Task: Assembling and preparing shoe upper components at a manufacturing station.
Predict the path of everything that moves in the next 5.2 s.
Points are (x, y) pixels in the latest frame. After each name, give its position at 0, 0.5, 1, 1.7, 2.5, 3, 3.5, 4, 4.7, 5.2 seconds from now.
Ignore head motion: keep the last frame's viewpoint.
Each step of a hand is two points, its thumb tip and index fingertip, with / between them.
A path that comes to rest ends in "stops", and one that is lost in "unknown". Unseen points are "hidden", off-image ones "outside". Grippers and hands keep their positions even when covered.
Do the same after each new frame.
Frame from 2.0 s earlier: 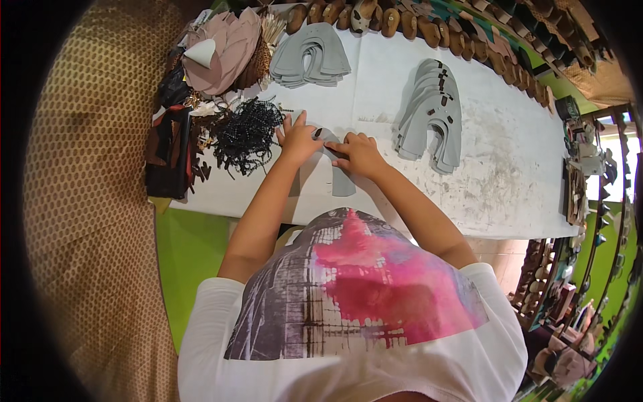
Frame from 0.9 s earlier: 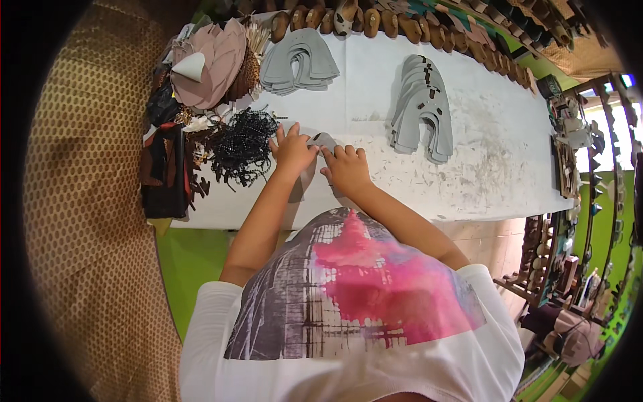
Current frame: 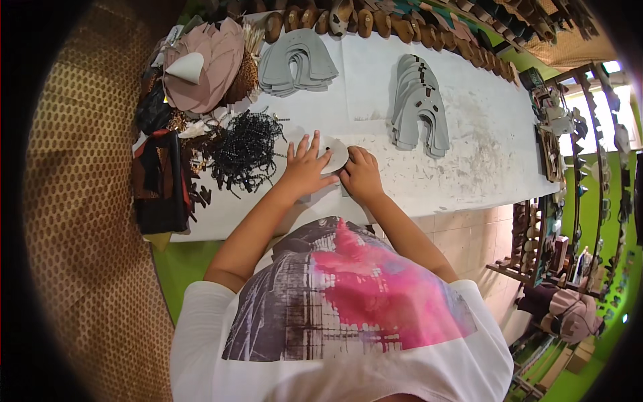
grey U-shaped shoe upper: (332, 151) (332, 146) (330, 144) (327, 141) (322, 140) (323, 138) (320, 141) stops
small dark brown strip: hidden hidden hidden hidden hidden hidden hidden hidden (269, 175) (309, 157)
left hand: (335, 178)/(330, 153) (324, 149)/(324, 145) (322, 146)/(317, 145) (322, 143)/(311, 134) (321, 163)/(322, 139) (326, 162)/(321, 135) (279, 182)/(278, 173) (225, 184)/(218, 181) (264, 178)/(265, 175) (305, 163)/(300, 161)
right hand: (343, 170)/(345, 159) (341, 167)/(341, 149) (340, 167)/(337, 150) (339, 166)/(336, 150) (340, 166)/(337, 150) (346, 143)/(351, 141) (342, 154)/(349, 135) (309, 145)/(310, 120) (277, 172)/(274, 174) (320, 159)/(319, 158)

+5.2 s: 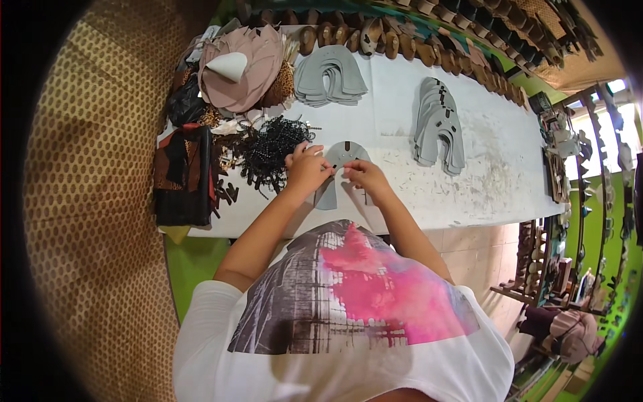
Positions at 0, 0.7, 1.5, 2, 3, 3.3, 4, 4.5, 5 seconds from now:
left hand: (330, 173)/(326, 170) (334, 165)/(332, 162) (335, 171)/(335, 162) (337, 183)/(335, 162) (336, 183)/(329, 161) (337, 183)/(331, 163) (337, 184)/(331, 161) (332, 170)/(327, 152) (325, 154)/(323, 146)
right hand: (346, 170)/(344, 169) (346, 153)/(351, 142) (337, 159)/(348, 161) (343, 157)/(343, 157) (348, 153)/(347, 153) (332, 141)/(348, 153) (359, 147)/(364, 141) (359, 170)/(360, 158) (360, 157)/(365, 152)

